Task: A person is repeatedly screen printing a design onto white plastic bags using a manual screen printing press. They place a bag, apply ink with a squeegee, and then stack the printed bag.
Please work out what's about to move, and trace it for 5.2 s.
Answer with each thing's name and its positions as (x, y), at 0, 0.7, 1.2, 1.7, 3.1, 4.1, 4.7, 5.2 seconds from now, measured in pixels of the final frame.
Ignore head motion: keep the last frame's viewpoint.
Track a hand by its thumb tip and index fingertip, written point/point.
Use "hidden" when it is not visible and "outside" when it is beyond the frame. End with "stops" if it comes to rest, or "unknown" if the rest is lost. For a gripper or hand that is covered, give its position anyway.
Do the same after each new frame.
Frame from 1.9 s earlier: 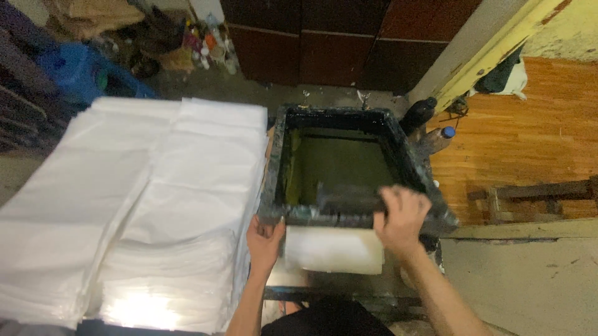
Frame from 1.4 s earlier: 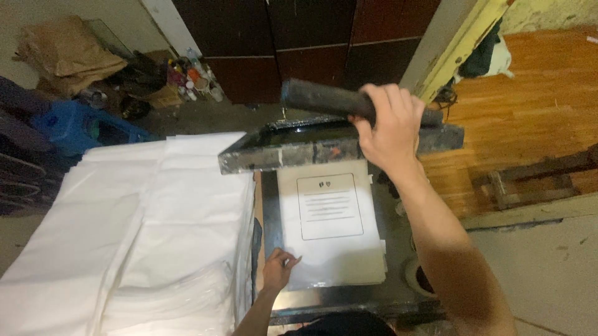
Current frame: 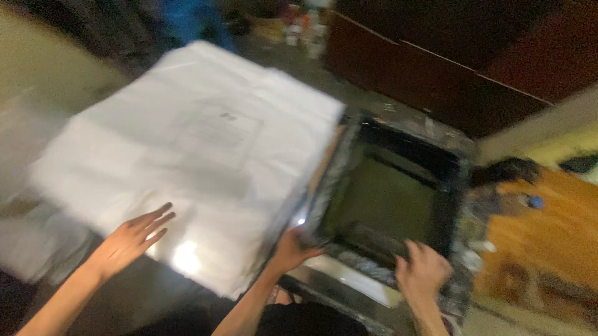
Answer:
hinged screen printing frame: (388, 201) (374, 191) (374, 193) (374, 192) (485, 158) (485, 164) (481, 169) (437, 195)
black squeegee: (392, 250) (382, 207) (366, 251) (389, 192) (564, 127) (545, 130) (534, 137) (484, 211)
white plastic bag: (353, 278) (353, 278) (353, 278) (353, 278) (378, 223) (255, 180) (269, 203) (269, 203)
left hand: (324, 249)/(312, 224) (312, 251)/(304, 232) (307, 253)/(291, 241) (312, 247)/(292, 242) (313, 231)/(307, 221) (159, 180)/(158, 163) (332, 252)/(328, 235) (330, 239)/(318, 227)
right hand: (403, 255)/(411, 238) (376, 218)/(380, 197) (367, 252)/(367, 235) (380, 203)/(386, 182) (523, 128)/(567, 113) (515, 138)/(551, 113) (513, 148)/(542, 128) (464, 208)/(486, 193)

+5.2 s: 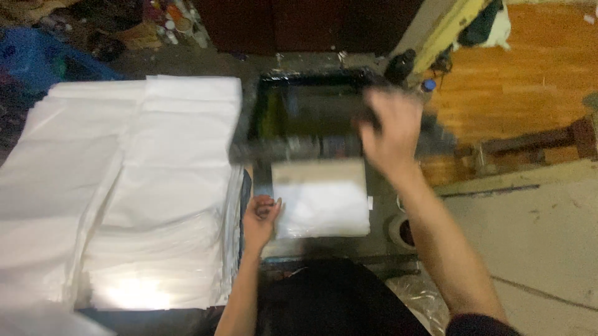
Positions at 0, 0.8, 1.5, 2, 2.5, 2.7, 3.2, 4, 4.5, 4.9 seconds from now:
hinged screen printing frame: (332, 117) (315, 142) (314, 140) (315, 140) (316, 139) (321, 131) (346, 80) (349, 82) (322, 137) (314, 142)
black squeegee: (374, 112) (327, 112) (330, 185) (327, 159) (330, 169) (353, 174) (379, 38) (378, 34) (349, 156) (331, 190)
white plastic bag: (320, 196) (320, 196) (320, 196) (320, 196) (320, 196) (320, 196) (316, 169) (231, 175) (162, 200) (162, 200)
left hand: (282, 202)/(270, 196) (280, 217)/(267, 211) (277, 221)/(260, 214) (277, 219)/(259, 218) (279, 219)/(260, 218) (275, 203)/(253, 197) (283, 213)/(279, 209) (158, 180)/(156, 184) (203, 197)/(200, 208) (240, 209)/(261, 217)
right hand: (359, 117)/(368, 95) (323, 124)/(323, 107) (325, 195)/(326, 175) (323, 168)/(321, 148) (326, 182)/(323, 163) (354, 180)/(353, 164) (371, 52)/(385, 27) (367, 56)/(380, 24) (350, 159)/(352, 141) (329, 202)/(324, 181)

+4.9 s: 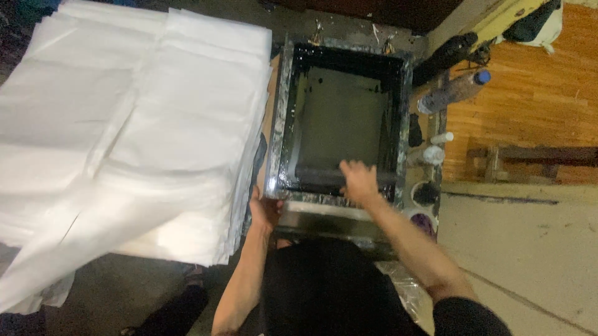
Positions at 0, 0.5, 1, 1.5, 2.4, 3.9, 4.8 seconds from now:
hinged screen printing frame: (341, 123) (340, 120) (361, 109) (432, 25) (419, 51) (337, 121) (339, 124)
black squeegee: (348, 176) (355, 81) (381, 157) outside outside (345, 173) (350, 134)
white plastic bag: (327, 211) (327, 211) (327, 211) (343, 146) (203, 121) hidden hidden
left hand: (254, 180)/(272, 191) (255, 181)/(270, 185) (265, 171)/(270, 180) (302, 188)/(297, 186) (103, 141)/(80, 118) (286, 193)/(271, 180) (289, 193)/(270, 191)
right hand: (343, 188)/(343, 165) (350, 99)/(353, 76) (387, 168)/(392, 146) outside (454, 17)/outside (342, 181)/(342, 161) (342, 146)/(343, 123)

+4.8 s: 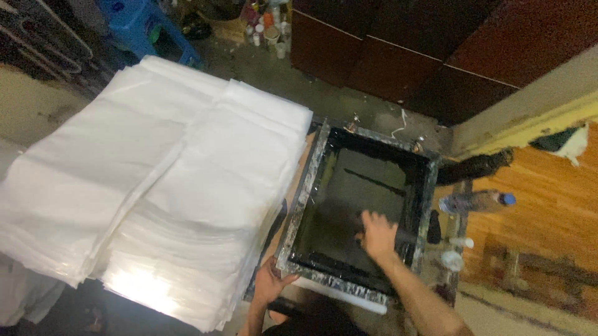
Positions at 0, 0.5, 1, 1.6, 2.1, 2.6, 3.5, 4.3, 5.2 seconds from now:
hinged screen printing frame: (360, 215) (405, 216) (444, 201) (444, 205) (365, 218) (359, 208) (412, 222) (454, 201) (446, 208)
black squeegee: (369, 227) (452, 234) (496, 182) (494, 181) (385, 260) (368, 216) (445, 228) (508, 158) (495, 174)
white plastic bag: (341, 296) (341, 296) (364, 246) (193, 180) (161, 163) (161, 163) (161, 163) hidden hidden
white plastic bag: hidden hidden hidden (344, 296) (344, 296) (344, 296) (344, 296) (284, 214) (175, 209)
left hand: (299, 275)/(280, 266) (316, 242)/(314, 232) (316, 264)/(315, 263) (99, 197)/(102, 191) (299, 271)/(276, 252) (293, 274)/(277, 259) (314, 249)/(305, 240) (239, 204)/(223, 200) (309, 267)/(294, 261)
right hand: (360, 237)/(364, 215) (448, 249)/(467, 229) (484, 193)/(510, 174) (478, 194)/(505, 175) (373, 270)/(386, 250) (360, 226)/(364, 208) (442, 243)/(461, 228) (490, 170)/(521, 150) (475, 185)/(506, 167)

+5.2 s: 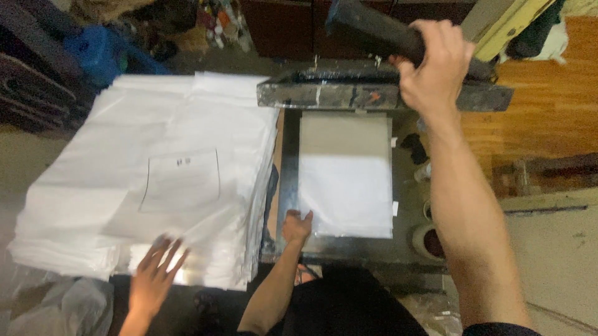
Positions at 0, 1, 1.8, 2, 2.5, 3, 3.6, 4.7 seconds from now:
black squeegee: (406, 42) (408, 24) (408, 20) (408, 21) (410, 29) (408, 28) (406, 35) (404, 27)
left hand: (311, 212)/(298, 214) (303, 215)/(289, 201) (308, 213)/(303, 190) (307, 215)/(303, 191) (316, 195)/(301, 194) (309, 187)/(304, 186) (307, 183)/(295, 181) (309, 176)/(302, 179)
right hand: (397, 60)/(411, 31) (398, 48)/(412, 17) (396, 43)/(412, 13) (396, 44)/(412, 13) (396, 48)/(411, 19) (395, 50)/(412, 21) (393, 54)/(410, 26) (392, 49)/(409, 18)

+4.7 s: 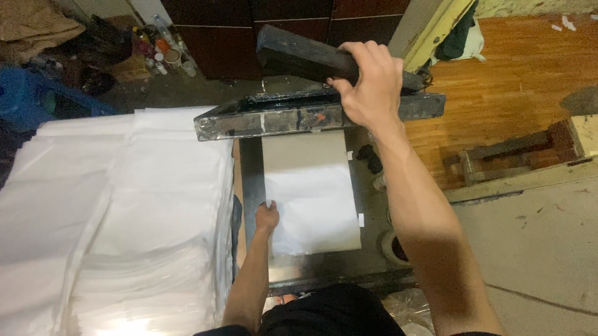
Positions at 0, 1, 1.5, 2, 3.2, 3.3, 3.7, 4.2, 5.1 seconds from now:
hinged screen printing frame: (320, 114) (306, 175) (302, 171) (294, 166) (311, 144) (314, 133) (323, 99) (323, 113) (302, 169)
black squeegee: (338, 61) (327, 192) (302, 134) (321, 216) (349, 143) (348, 117) (348, 53) (345, 67) (318, 200)
white plastic bag: (311, 191) (320, 255) (320, 255) (320, 255) (320, 255) (320, 255) (310, 196) (211, 212) hidden
small stack of white plastic bags: (311, 192) (301, 203) stops
left hand: (273, 201)/(266, 204) (272, 256)/(250, 242) (267, 258)/(254, 240) (263, 255)/(250, 250) (270, 213)/(263, 205) (278, 232)/(268, 218) (274, 239)/(260, 247) (136, 220)/(126, 224) (269, 250)/(248, 248)
right hand: (331, 81)/(342, 52) (318, 196)/(315, 182) (306, 149)/(299, 127) (318, 226)/(314, 208) (347, 158)/(354, 134) (351, 127)/(357, 107) (342, 70)/(353, 43) (341, 83)/(351, 57) (315, 209)/(310, 193)

